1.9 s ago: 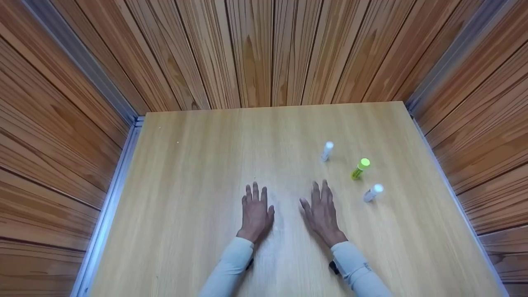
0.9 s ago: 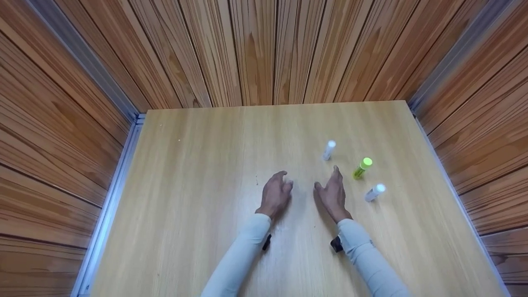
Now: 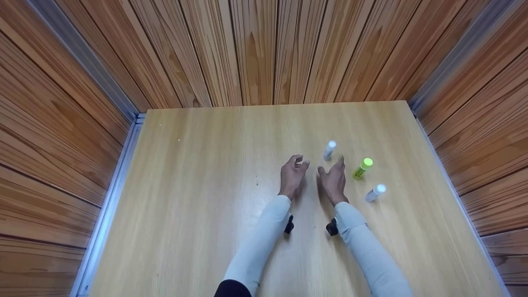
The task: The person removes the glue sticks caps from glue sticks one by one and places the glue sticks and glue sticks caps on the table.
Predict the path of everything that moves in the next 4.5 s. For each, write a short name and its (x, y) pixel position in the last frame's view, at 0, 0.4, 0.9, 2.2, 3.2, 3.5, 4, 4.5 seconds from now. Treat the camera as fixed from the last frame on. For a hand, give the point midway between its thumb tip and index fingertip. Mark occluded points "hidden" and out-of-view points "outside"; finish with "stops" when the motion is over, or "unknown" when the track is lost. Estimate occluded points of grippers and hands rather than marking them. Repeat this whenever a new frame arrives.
white glue stick: (329, 152) (329, 152) (329, 151) (323, 152) (310, 156) (307, 157) (302, 160) (298, 164)
white glue stick cap: (332, 144) (332, 144) (332, 144) (325, 146) (311, 151) (308, 153) (302, 156) (298, 160)
left hand: (309, 159) (316, 156) (321, 154) (315, 155) (315, 152) (315, 153) (310, 157) (306, 161)
right hand: (336, 162) (336, 158) (335, 154) (327, 151) (314, 156) (312, 159) (307, 161) (303, 165)

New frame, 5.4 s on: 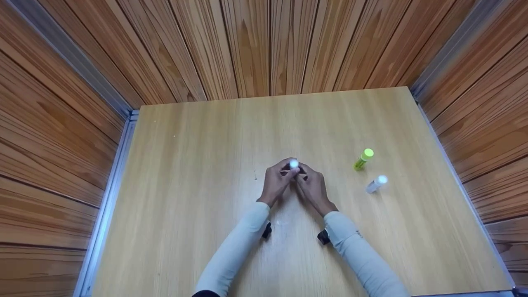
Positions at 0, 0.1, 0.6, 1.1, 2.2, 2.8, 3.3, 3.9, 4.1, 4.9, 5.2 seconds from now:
white glue stick: (294, 168) (293, 170) (288, 178) (285, 181) (283, 184) (286, 185) stops
white glue stick cap: (294, 164) (293, 166) (287, 173) (284, 177) (280, 178) (265, 179) (267, 184) (269, 188) stops
left hand: (302, 165) (301, 167) (295, 175) (291, 178) (288, 178) (272, 179) (273, 185) stops
right hand: (299, 170) (298, 171) (293, 179) (290, 183) (286, 187) (289, 185) stops

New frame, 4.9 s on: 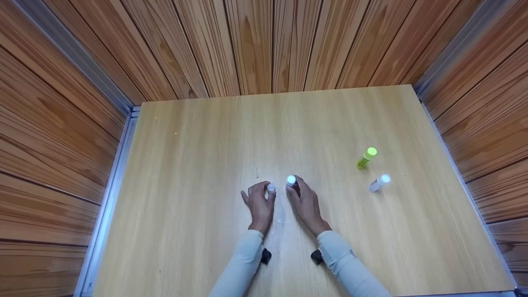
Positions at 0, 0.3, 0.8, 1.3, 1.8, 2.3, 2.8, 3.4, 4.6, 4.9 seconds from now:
left hand: (275, 187) (274, 187) (274, 186) (275, 186) (281, 188) (286, 195) (302, 205) (323, 201) (362, 187) (367, 188)
right hand: (294, 183) (295, 183) (294, 184) (302, 189) (312, 191) (317, 196) (334, 198) (350, 195) (375, 202) (383, 204)

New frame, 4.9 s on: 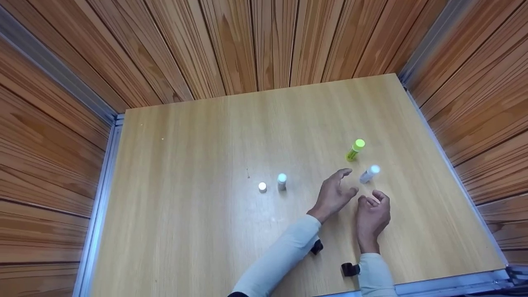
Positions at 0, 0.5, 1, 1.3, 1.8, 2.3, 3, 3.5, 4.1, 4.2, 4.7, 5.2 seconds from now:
white glue stick: (369, 175) (369, 175) (369, 175) (368, 174) (368, 174) (365, 175) (355, 178) (344, 182) (337, 188) (335, 190) (319, 199) (306, 200)
white glue stick cap: (375, 170) (375, 170) (375, 170) (374, 169) (373, 169) (369, 170) (357, 174) (346, 178) (338, 183) (335, 186) (320, 195) (306, 196)
left hand: (357, 180) (362, 177) (364, 176) (364, 174) (367, 173) (370, 175) (364, 173) (351, 175) (344, 183) (343, 185) (327, 195) (313, 197)
right hand: (374, 195) (375, 187) (372, 181) (372, 178) (373, 176) (368, 174) (362, 179) (350, 182) (341, 189) (339, 191) (324, 200) (314, 200)

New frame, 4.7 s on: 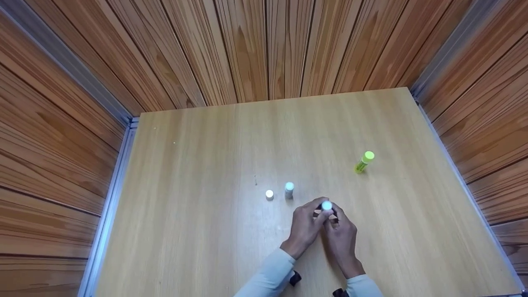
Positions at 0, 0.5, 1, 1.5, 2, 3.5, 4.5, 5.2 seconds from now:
white glue stick: (326, 210) (312, 210) (301, 208) (303, 207) (297, 209) stops
white glue stick cap: (327, 205) (313, 206) (298, 203) (281, 208) (273, 213) stops
left hand: (335, 205) (320, 207) (305, 204) (288, 207) (279, 210) (275, 212) (271, 222) (286, 236)
right hand: (331, 211) (321, 210) (308, 210) (305, 207) (300, 208) (297, 210) (311, 215) (326, 218)

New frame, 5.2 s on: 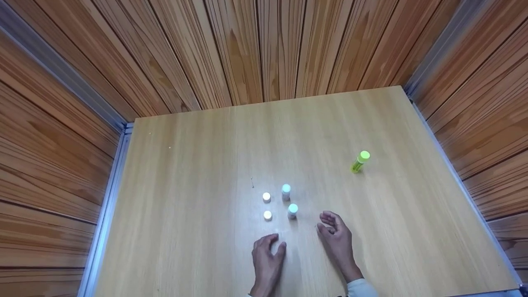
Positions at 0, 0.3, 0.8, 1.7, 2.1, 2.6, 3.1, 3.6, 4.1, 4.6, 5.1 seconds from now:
lime green glue stick: (361, 162) (361, 162) (361, 162) (361, 162) (361, 162) (361, 162) (361, 162) (361, 160) (355, 164) (350, 166) (349, 170)
left hand: (285, 239) (298, 238) (319, 234) (339, 207) (344, 197) (349, 179) (356, 164) (363, 158) (360, 163) (357, 164) (355, 169)
right hand: (324, 219) (328, 217) (334, 213) (352, 196) (357, 189) (366, 180) (369, 169) (368, 160) (363, 166) (356, 170) (354, 175)

